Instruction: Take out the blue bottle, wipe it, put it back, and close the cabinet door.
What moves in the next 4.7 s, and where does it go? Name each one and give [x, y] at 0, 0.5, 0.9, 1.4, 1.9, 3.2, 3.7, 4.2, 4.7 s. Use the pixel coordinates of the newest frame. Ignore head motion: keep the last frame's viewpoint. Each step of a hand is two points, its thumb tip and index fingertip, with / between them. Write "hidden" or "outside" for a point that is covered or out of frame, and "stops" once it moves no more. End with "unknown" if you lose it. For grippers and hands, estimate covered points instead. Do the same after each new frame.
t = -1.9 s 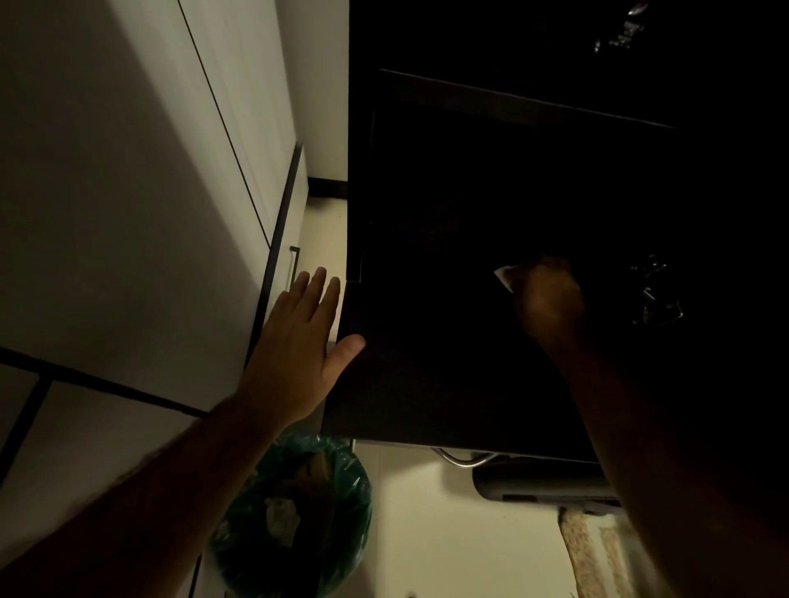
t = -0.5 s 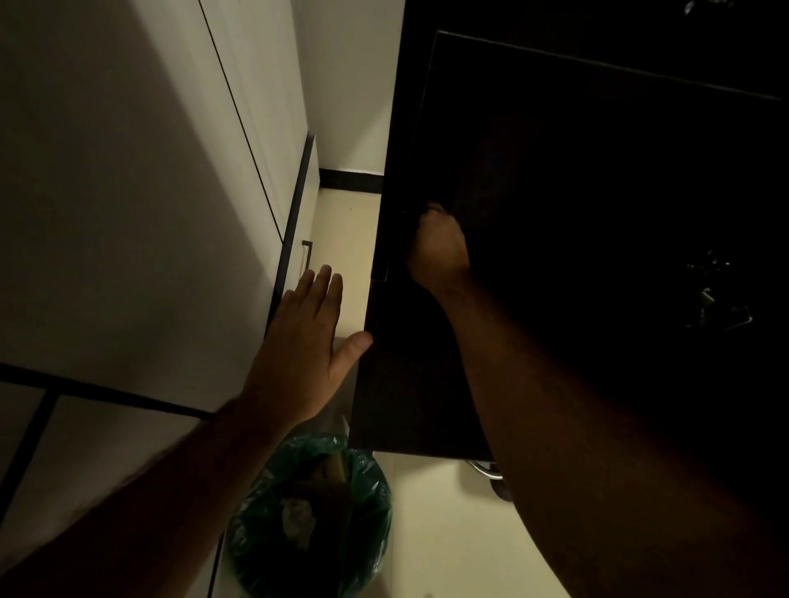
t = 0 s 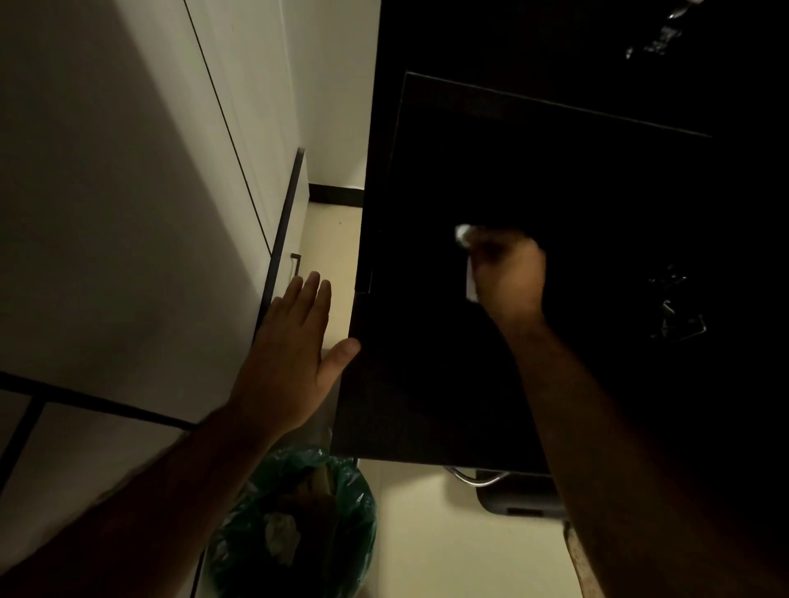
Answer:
white tissue: [469, 256] [438, 238] [506, 168] [415, 233] [397, 192] [362, 378] [426, 456] outside outside
left hand: [358, 334]/[326, 281] [358, 340]/[327, 290] [358, 324]/[327, 277] [354, 328]/[324, 282] [349, 329]/[318, 282] [344, 419]/[310, 356] [372, 511]/[335, 404] outside/[416, 581] unknown
right hand: [467, 238]/[462, 244] [454, 239]/[447, 233] [536, 146]/[539, 151] [437, 227]/[442, 228] [414, 151]/[414, 143] [362, 389]/[360, 372] [440, 459]/[436, 459] outside outside

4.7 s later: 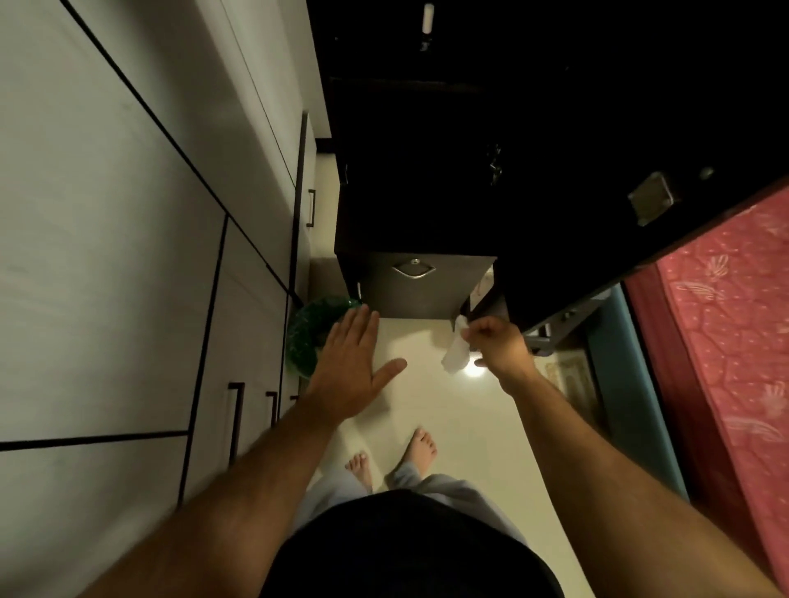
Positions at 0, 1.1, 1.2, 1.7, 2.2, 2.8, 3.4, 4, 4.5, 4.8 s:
white tissue: [457, 348] [687, 435] [702, 432] [718, 362] [672, 273] [587, 252] [551, 234] [549, 236] [559, 237] [561, 238]
left hand: [402, 358]/[373, 310] [679, 452]/[637, 378] [705, 448]/[661, 374] [727, 356]/[678, 300] [690, 266]/[642, 230] [617, 240]/[570, 226] [570, 238]/[529, 231] [564, 238]/[530, 225] [556, 250]/[528, 239] [553, 256]/[537, 254]
right hand: [463, 331]/[467, 332] [710, 425]/[716, 433] [729, 418]/[734, 426] [743, 346]/[745, 351] [686, 260]/[692, 258] [596, 235]/[594, 237] [563, 241]/[555, 226] [561, 241]/[554, 228] [574, 224]/[573, 224] [585, 245]/[585, 246]

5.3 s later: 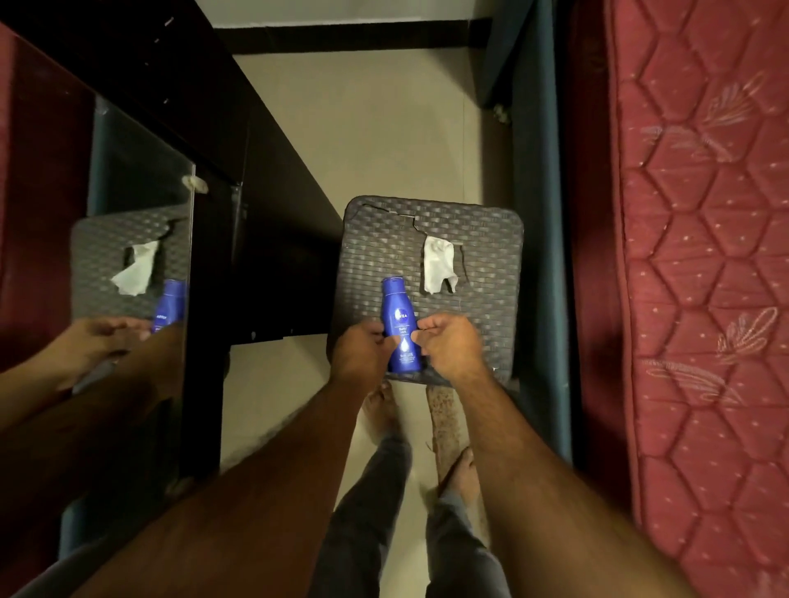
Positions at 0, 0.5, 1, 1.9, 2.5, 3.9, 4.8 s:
blue lotion bottle: [401, 325] [434, 370] outside outside outside [2, 75] [5, 72]
left hand: [403, 343]/[393, 340] [417, 395]/[414, 379] outside outside outside outside/[3, 64] outside/[8, 67]
right hand: [407, 338]/[412, 334] [442, 395]/[450, 380] outside outside outside [47, 90]/[67, 67] [71, 109]/[92, 72]

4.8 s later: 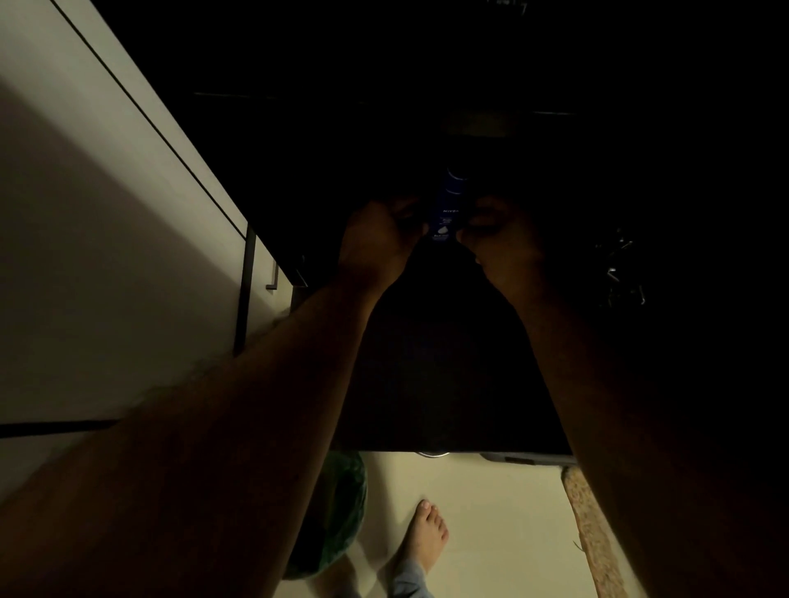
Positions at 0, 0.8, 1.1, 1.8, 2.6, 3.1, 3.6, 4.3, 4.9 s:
left hand: [420, 224]/[414, 203] [315, 386]/[316, 356] [320, 468]/[310, 422] outside unknown
right hand: [459, 235]/[470, 206] [486, 422]/[488, 406] [465, 486]/[472, 463] outside unknown

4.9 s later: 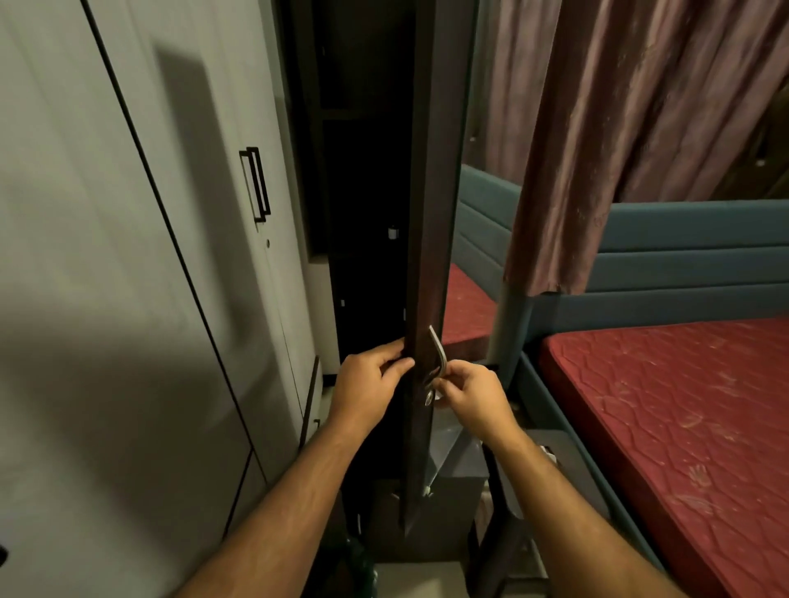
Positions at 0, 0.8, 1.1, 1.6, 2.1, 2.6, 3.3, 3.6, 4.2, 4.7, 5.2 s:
dark mirrored cabinet door: [462, 234] [436, 226] [448, 225] [464, 213] [465, 216] [467, 211] [406, 386] stops
left hand: [410, 360]/[409, 336] [339, 290]/[329, 282] [335, 280]/[326, 274] [325, 257]/[321, 258] [324, 248]/[322, 248] [325, 244]/[324, 241] [332, 270]/[328, 264] [379, 373]/[368, 352] [543, 460]/[529, 434] [557, 446]/[542, 429] [543, 448]/[530, 444]
right hand: [435, 382]/[428, 382] [368, 323]/[367, 324] [361, 315]/[359, 316] [348, 289]/[346, 292] [344, 281]/[343, 285] [346, 275]/[344, 282] [360, 295]/[359, 304] [433, 374]/[439, 375] [596, 473]/[603, 462] [593, 455]/[595, 447] [571, 454]/[567, 451]

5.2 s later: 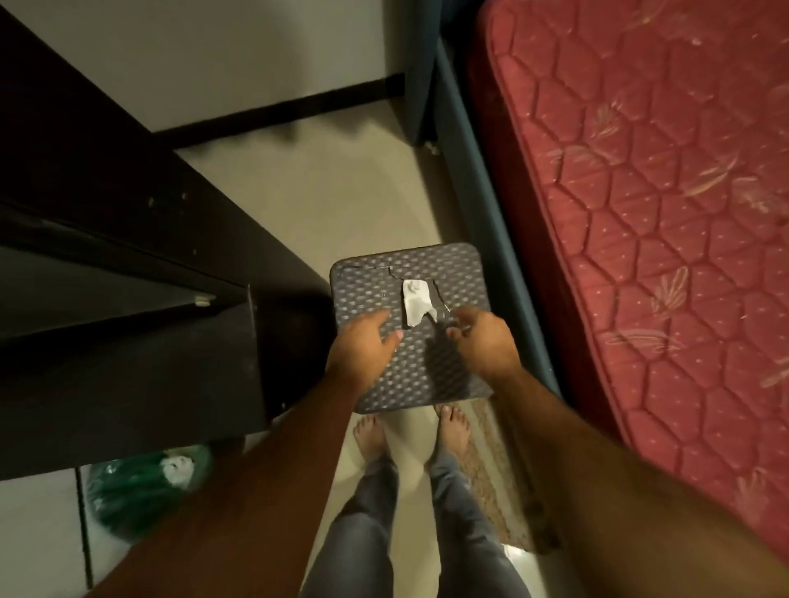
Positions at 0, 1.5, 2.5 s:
white tissue: [419, 301] [336, 466] [90, 592]
left hand: [400, 330]/[386, 311] [329, 466]/[326, 448] outside/[88, 588]
right hand: [451, 333]/[449, 319] [333, 454]/[340, 456] [94, 592]/[92, 593]

